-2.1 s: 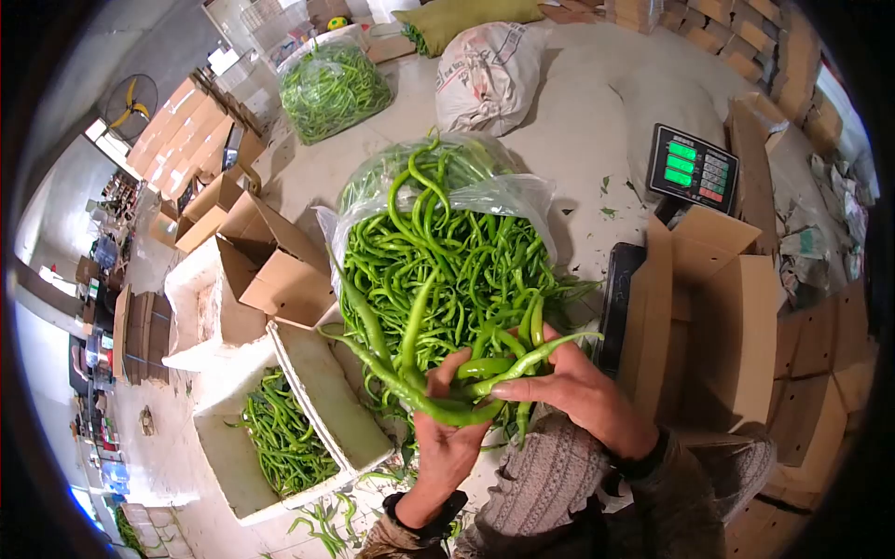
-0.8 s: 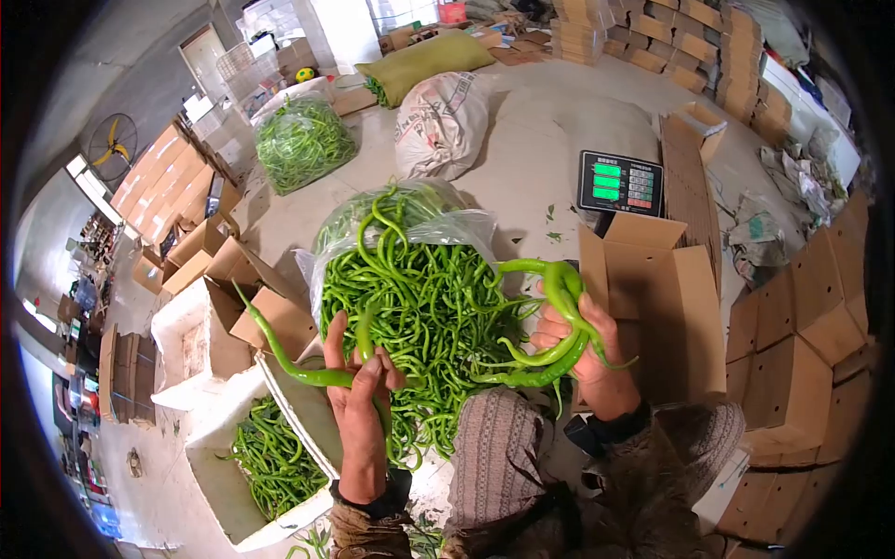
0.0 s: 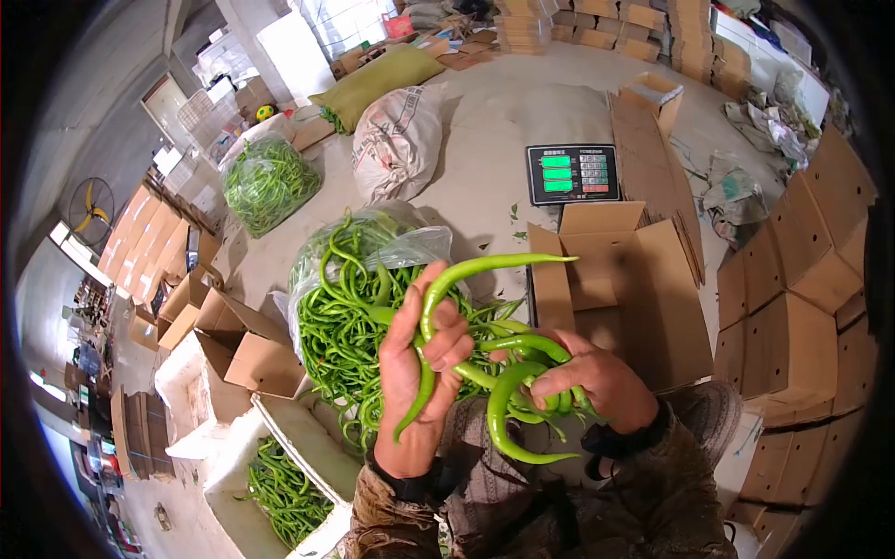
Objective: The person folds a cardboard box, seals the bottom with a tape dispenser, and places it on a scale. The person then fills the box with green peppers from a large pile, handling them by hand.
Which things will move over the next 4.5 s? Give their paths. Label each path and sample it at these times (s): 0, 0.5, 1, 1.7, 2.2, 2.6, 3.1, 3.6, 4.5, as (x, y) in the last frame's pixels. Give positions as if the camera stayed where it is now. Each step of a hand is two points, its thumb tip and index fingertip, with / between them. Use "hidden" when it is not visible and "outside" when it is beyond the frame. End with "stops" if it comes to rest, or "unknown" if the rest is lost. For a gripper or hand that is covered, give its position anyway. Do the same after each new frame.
bunch of green peppers: (531, 384) (635, 316) (666, 333) (692, 315) (655, 317) (673, 302) (649, 303) (635, 298) (595, 333)
few long green peppers: (434, 319) (552, 267) (613, 326) (547, 275) (619, 330) (471, 276) hidden hidden hidden
left hand: (406, 292)/(436, 263) (518, 230)/(563, 195) (567, 287)/(610, 243) (585, 261)/(572, 241) (650, 292)/(650, 290) (475, 261)/(478, 254) (270, 442)/(270, 435) (276, 473)/(272, 467) (377, 460)/(377, 452)
right hand: (540, 389)/(503, 354) (653, 322)/(613, 299) (681, 317)/(658, 295) (704, 323)/(684, 287) (653, 330)/(643, 303) (687, 286)/(663, 272) (668, 283)/(638, 269) (642, 293)/(609, 273) (616, 341)/(615, 312)

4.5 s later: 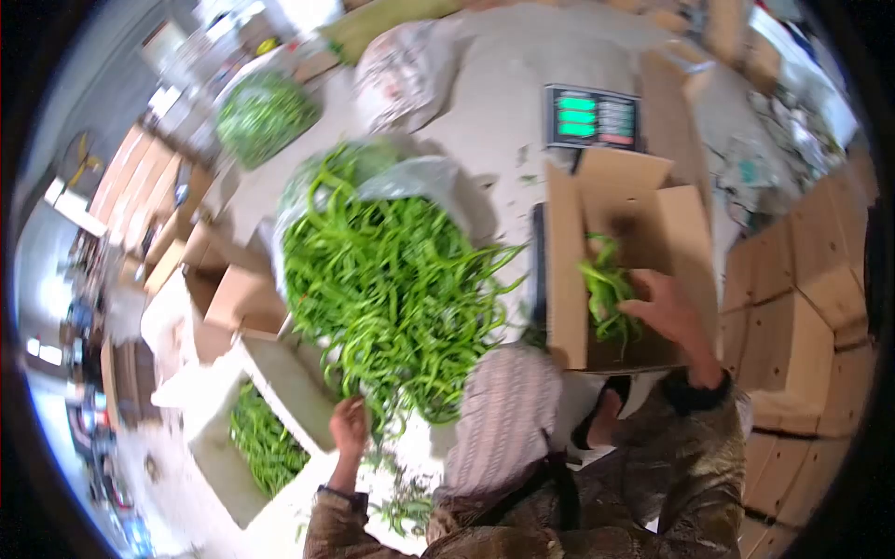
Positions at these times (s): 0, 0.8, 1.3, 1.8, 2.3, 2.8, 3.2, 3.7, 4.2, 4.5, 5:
bunch of green peppers: hidden hidden hidden (400, 350) (305, 340) (267, 301) (313, 308) (432, 348) (447, 345) (485, 336) (566, 298)
left hand: (358, 409)/(358, 399) (423, 369)/(427, 339) (442, 373)/(454, 348) (382, 354)/(369, 321) (297, 337)/(291, 313) (242, 335)/(245, 277) (261, 365)/(318, 324) (412, 389)/(437, 365) (401, 374)/(435, 386) (328, 365)/(359, 354) (267, 367)/(295, 354)
right hand: (629, 304)/(631, 271) (574, 411)/(575, 393) (568, 404)/(571, 399) (563, 395)/(566, 388) (524, 399)/(524, 392) (356, 394)/(371, 379) (467, 318)/(450, 318) (429, 365)/(413, 351) (438, 358)/(431, 334) (472, 340)/(450, 324) (569, 300)/(527, 287)

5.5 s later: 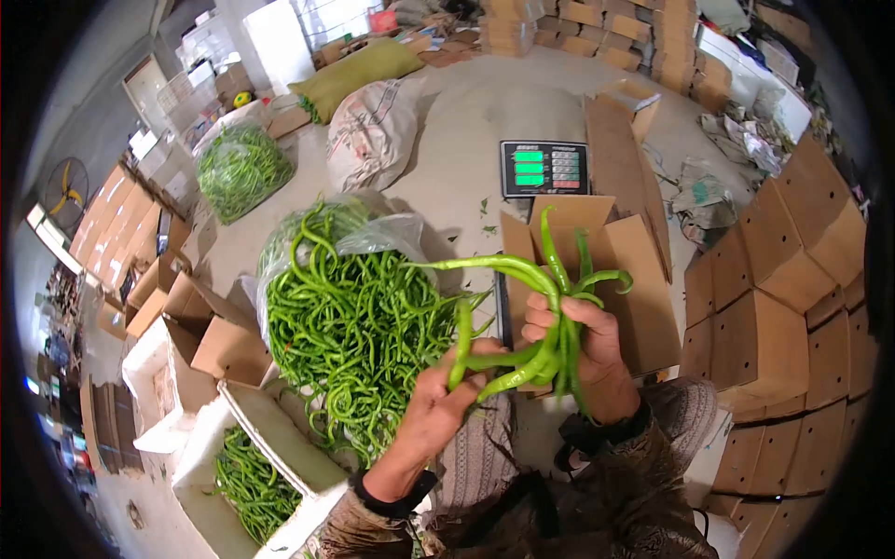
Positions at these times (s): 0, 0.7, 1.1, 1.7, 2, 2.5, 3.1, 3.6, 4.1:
bunch of green peppers: (552, 314) (559, 294) (527, 297) (534, 284) (569, 337) (569, 337) hidden hidden hidden
left hand: (483, 378)/(495, 350) (631, 316)/(606, 266) (600, 287)/(597, 280) (605, 287)/(593, 273) (568, 293)/(562, 267) (377, 421)/(377, 417) (432, 412)/(436, 387) (439, 398)/(453, 381) (437, 404)/(453, 388)
right hand: (568, 298)/(538, 277) (614, 282)/(606, 262) (645, 278)/(625, 265) (655, 301)/(638, 287) (627, 319)/(618, 300) (607, 294)/(602, 289) (546, 423)/(540, 420) (536, 442)/(529, 434) (537, 435)/(524, 421)

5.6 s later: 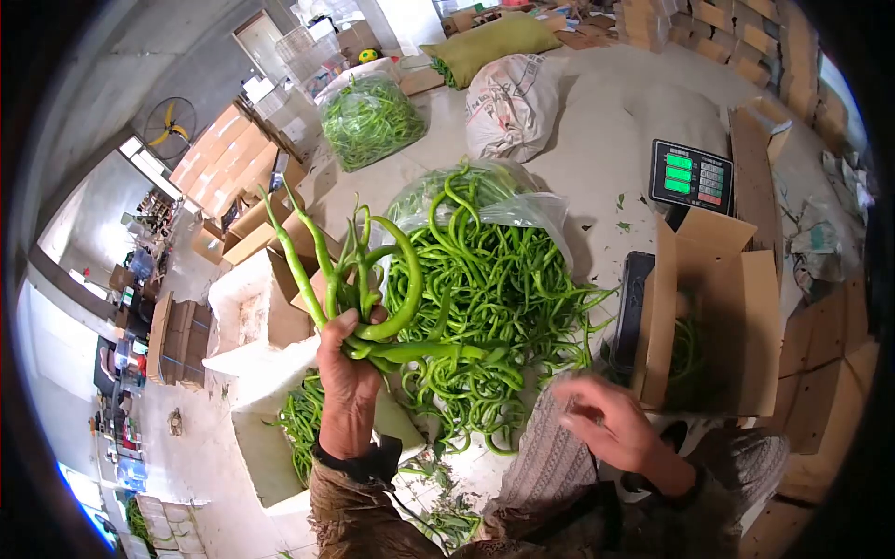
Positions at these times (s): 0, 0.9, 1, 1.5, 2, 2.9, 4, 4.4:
bunch of green peppers: (357, 305) (427, 370) (427, 373) (381, 385) (429, 394) (433, 393) (656, 302) (728, 316)
hooked green pepper: (410, 273) (490, 295) (492, 293) (291, 385) hidden hidden hidden hidden
left hand: (348, 313)/(360, 282) (428, 377)/(425, 345) (432, 381)/(428, 350) (433, 384)/(433, 359) (432, 395)/(440, 360) (441, 396)/(434, 365) (574, 390)/(573, 358) (679, 358)/(685, 344)
right hand: (565, 423)/(562, 397) (513, 347)/(505, 367) (517, 341)/(511, 358) (345, 378)/(344, 341) (452, 403)/(456, 388) (444, 470)/(442, 430) (686, 294)/(659, 282) (729, 330)/(717, 304)

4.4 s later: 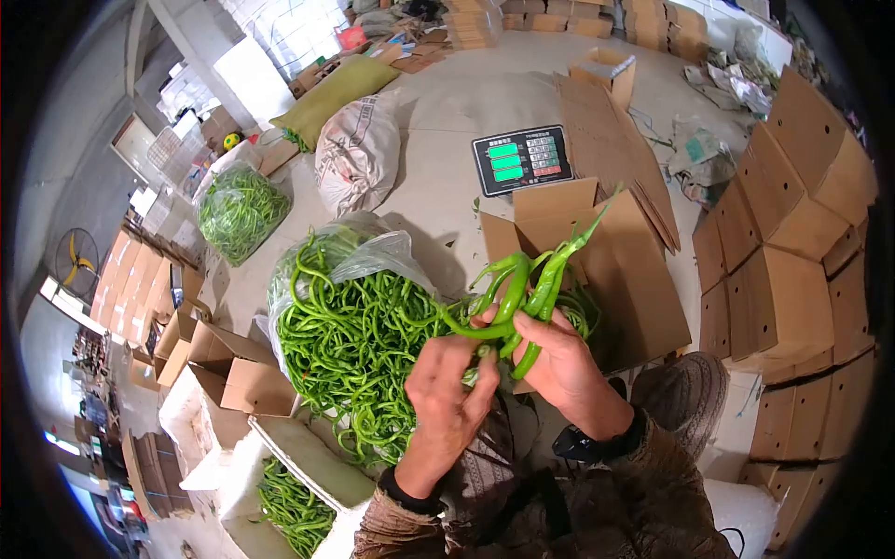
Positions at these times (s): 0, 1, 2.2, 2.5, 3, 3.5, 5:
bunch of green peppers: (517, 300) (608, 278) (584, 262) (583, 254) (578, 260) hidden hidden
left hand: (486, 356)/(479, 344) (595, 344)/(594, 280) (554, 269)/(565, 258) (550, 246)/(558, 243) (431, 285)/(435, 276) (414, 475)/(412, 468) (379, 420)/(350, 399)
right hand: (527, 312)/(506, 292) (619, 273)/(594, 269) (646, 283)/(642, 294) (686, 262)/(682, 276) (637, 244)/(628, 255) (590, 341)/(579, 345) (546, 434)/(544, 428)

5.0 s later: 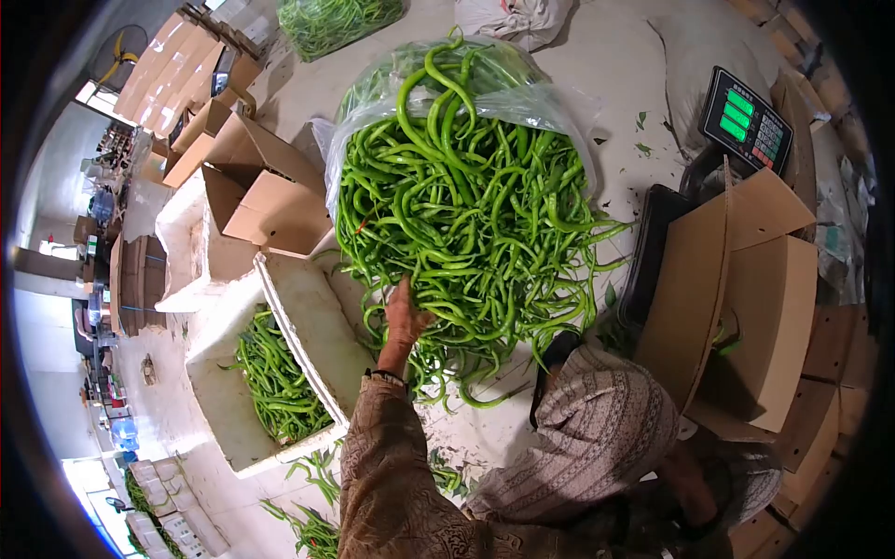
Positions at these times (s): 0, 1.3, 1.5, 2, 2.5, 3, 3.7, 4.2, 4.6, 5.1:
bunch of curly green peppers: (441, 296) (448, 317) (422, 338) (564, 409) (637, 405) (720, 370) (714, 388) (715, 395) (680, 348) (689, 366)
left hand: (431, 315)/(407, 275) (419, 314)/(405, 271) (383, 314)/(376, 264) (479, 411)/(449, 305) (595, 383)/(544, 302) (686, 379)/(658, 315) (567, 407)/(667, 328) (692, 408)/(676, 334) (650, 372)/(653, 329) (644, 393)/(676, 327)
right hand: (646, 455)/(640, 440) (628, 473)/(625, 461) (651, 470)/(639, 459) (629, 503)/(610, 455) (762, 414)/(735, 376) (816, 356)/(810, 277) (793, 387)/(774, 292) (784, 401)/(786, 306) (829, 359)/(821, 321) (791, 386)/(826, 334)

